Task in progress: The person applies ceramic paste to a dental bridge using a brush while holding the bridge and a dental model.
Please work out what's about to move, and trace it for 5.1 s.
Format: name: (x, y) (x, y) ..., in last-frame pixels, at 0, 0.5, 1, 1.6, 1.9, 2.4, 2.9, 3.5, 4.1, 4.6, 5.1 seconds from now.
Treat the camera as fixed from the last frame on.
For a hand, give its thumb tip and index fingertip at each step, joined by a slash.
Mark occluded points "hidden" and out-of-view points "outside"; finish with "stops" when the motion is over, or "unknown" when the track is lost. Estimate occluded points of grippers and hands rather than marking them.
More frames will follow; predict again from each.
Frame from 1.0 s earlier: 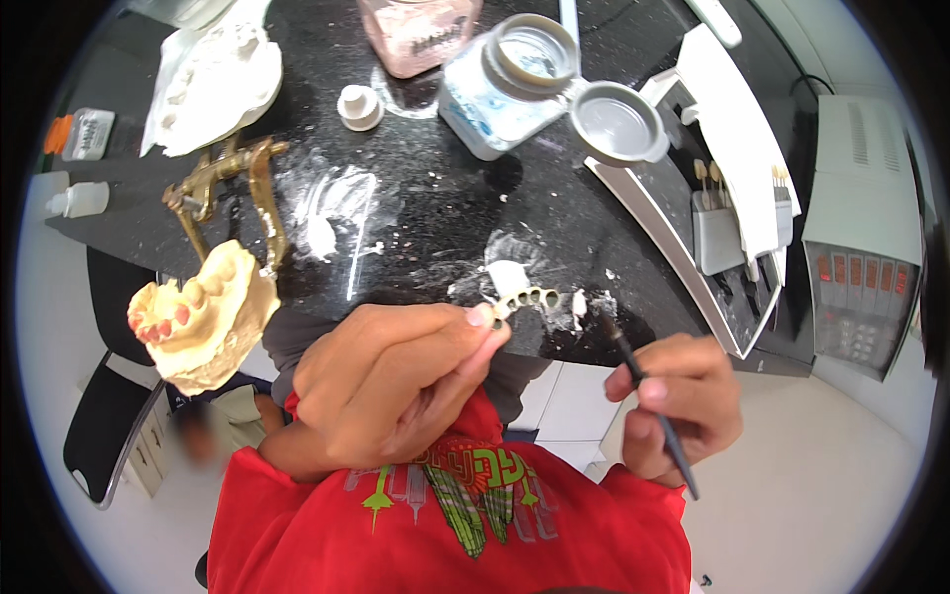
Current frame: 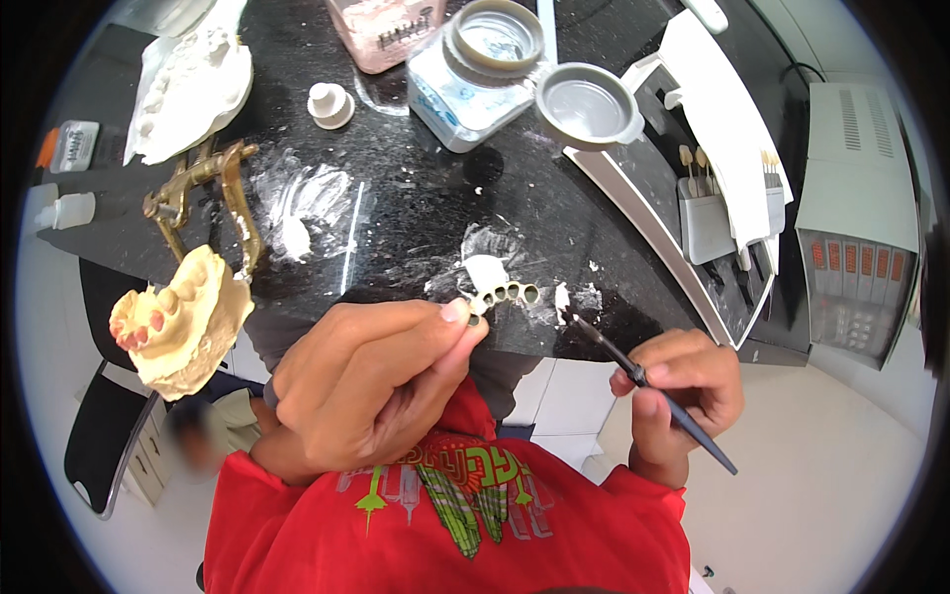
black-handled ceramic brush: (655, 392) (571, 399) (572, 397) (571, 396) (612, 406) (653, 308) (623, 269) (614, 204) (614, 204) (614, 204) hidden
curved dental bridge: (500, 293) (504, 293) (504, 294) (505, 293) (502, 295) (508, 317) (508, 336) (515, 342) (522, 400) (540, 374) (207, 232)
left hand: (463, 322)/(450, 314) (469, 321)/(457, 318) (460, 322)/(458, 317) (462, 323)/(460, 319) (461, 326)/(456, 320) (469, 337)/(447, 336) (476, 347)/(455, 357) (460, 354)/(458, 366) (475, 403)/(465, 414) (447, 431)/(377, 442) (256, 412)/(100, 251)
right hand: (614, 388)/(646, 373) (544, 397)/(570, 388) (547, 394)/(571, 385) (550, 394)/(572, 386) (580, 416)/(627, 392) (636, 304)/(651, 290) (626, 308)/(621, 286) (654, 316)/(656, 296) (564, 401)/(541, 387) (568, 394)/(555, 373) (241, 259)/(227, 217)

